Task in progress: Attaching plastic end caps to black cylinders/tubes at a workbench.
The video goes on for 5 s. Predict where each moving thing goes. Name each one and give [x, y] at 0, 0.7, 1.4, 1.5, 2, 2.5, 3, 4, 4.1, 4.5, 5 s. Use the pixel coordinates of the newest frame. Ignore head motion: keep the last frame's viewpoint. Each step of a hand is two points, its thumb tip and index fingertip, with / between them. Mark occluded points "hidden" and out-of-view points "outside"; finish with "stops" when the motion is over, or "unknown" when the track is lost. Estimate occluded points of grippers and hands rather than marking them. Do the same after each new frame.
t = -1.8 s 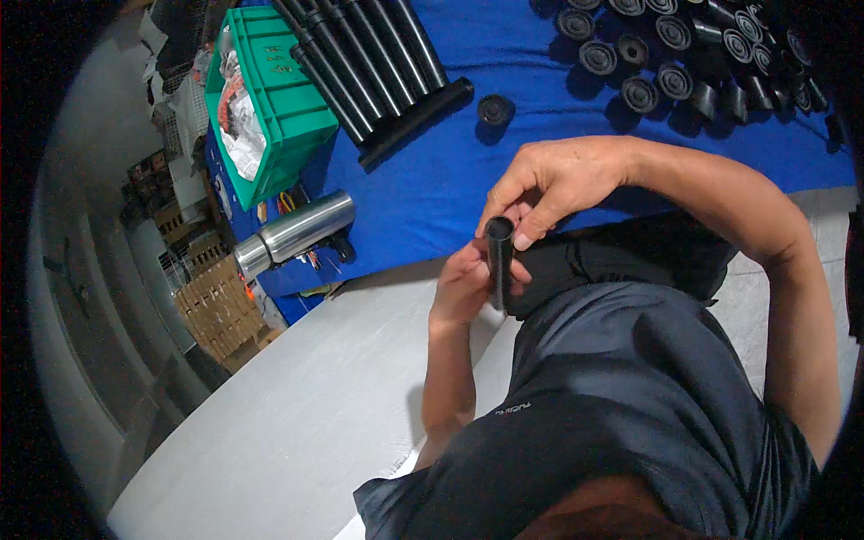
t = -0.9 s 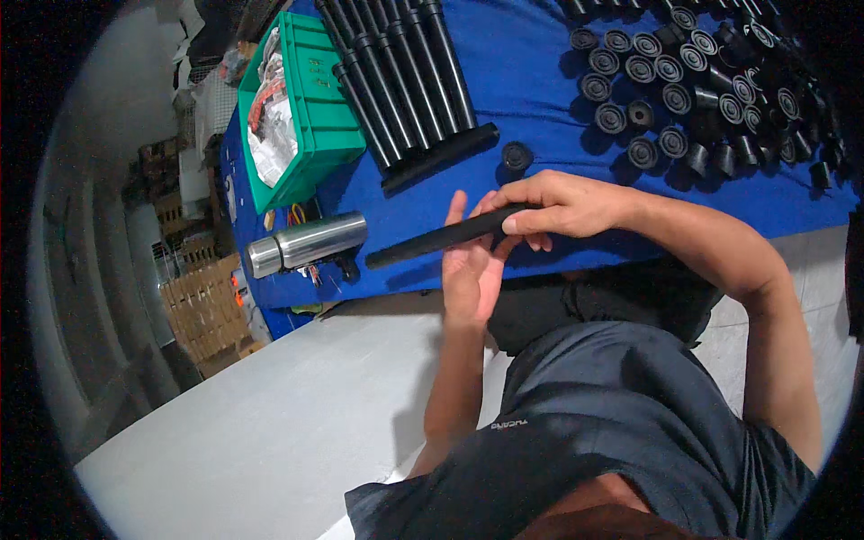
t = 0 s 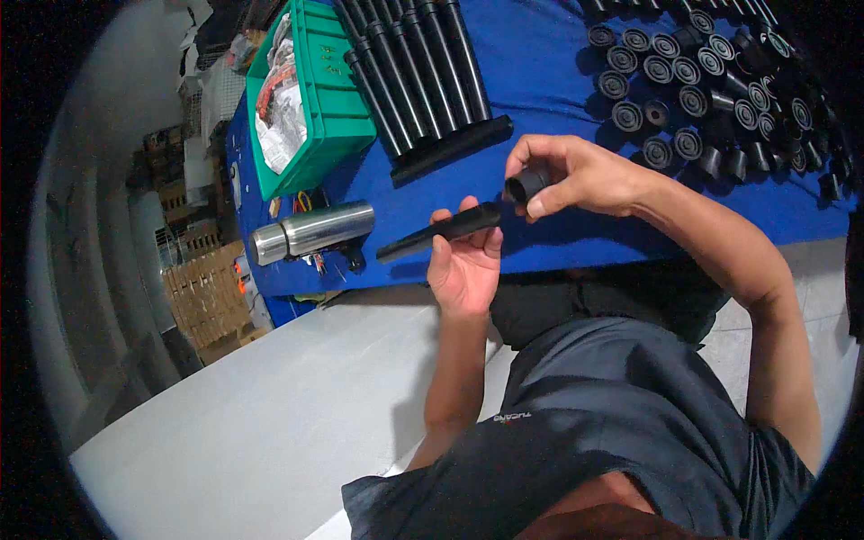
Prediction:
black plastic tube: [441, 232] [443, 232] [442, 229] [438, 227] [450, 215] [466, 206] [475, 202] [457, 206] stops
black plastic end cap: [528, 182] [522, 188] [528, 185] [526, 183] [531, 182] [543, 176] [549, 173] [515, 181] stops
left hand: [431, 242]/[442, 209] [452, 228]/[454, 204] [457, 218]/[460, 197] [457, 216]/[461, 194] [461, 207]/[472, 190] [450, 217]/[449, 195] [462, 216]/[451, 194] [436, 215]/[439, 194] [438, 214]/[440, 192] stops
right hand: [528, 205]/[511, 173] [522, 215]/[507, 186] [526, 209]/[515, 174] [526, 207]/[515, 173] [529, 205]/[518, 171] [529, 198]/[526, 169] [529, 196]/[528, 168] [505, 207]/[505, 186] stops

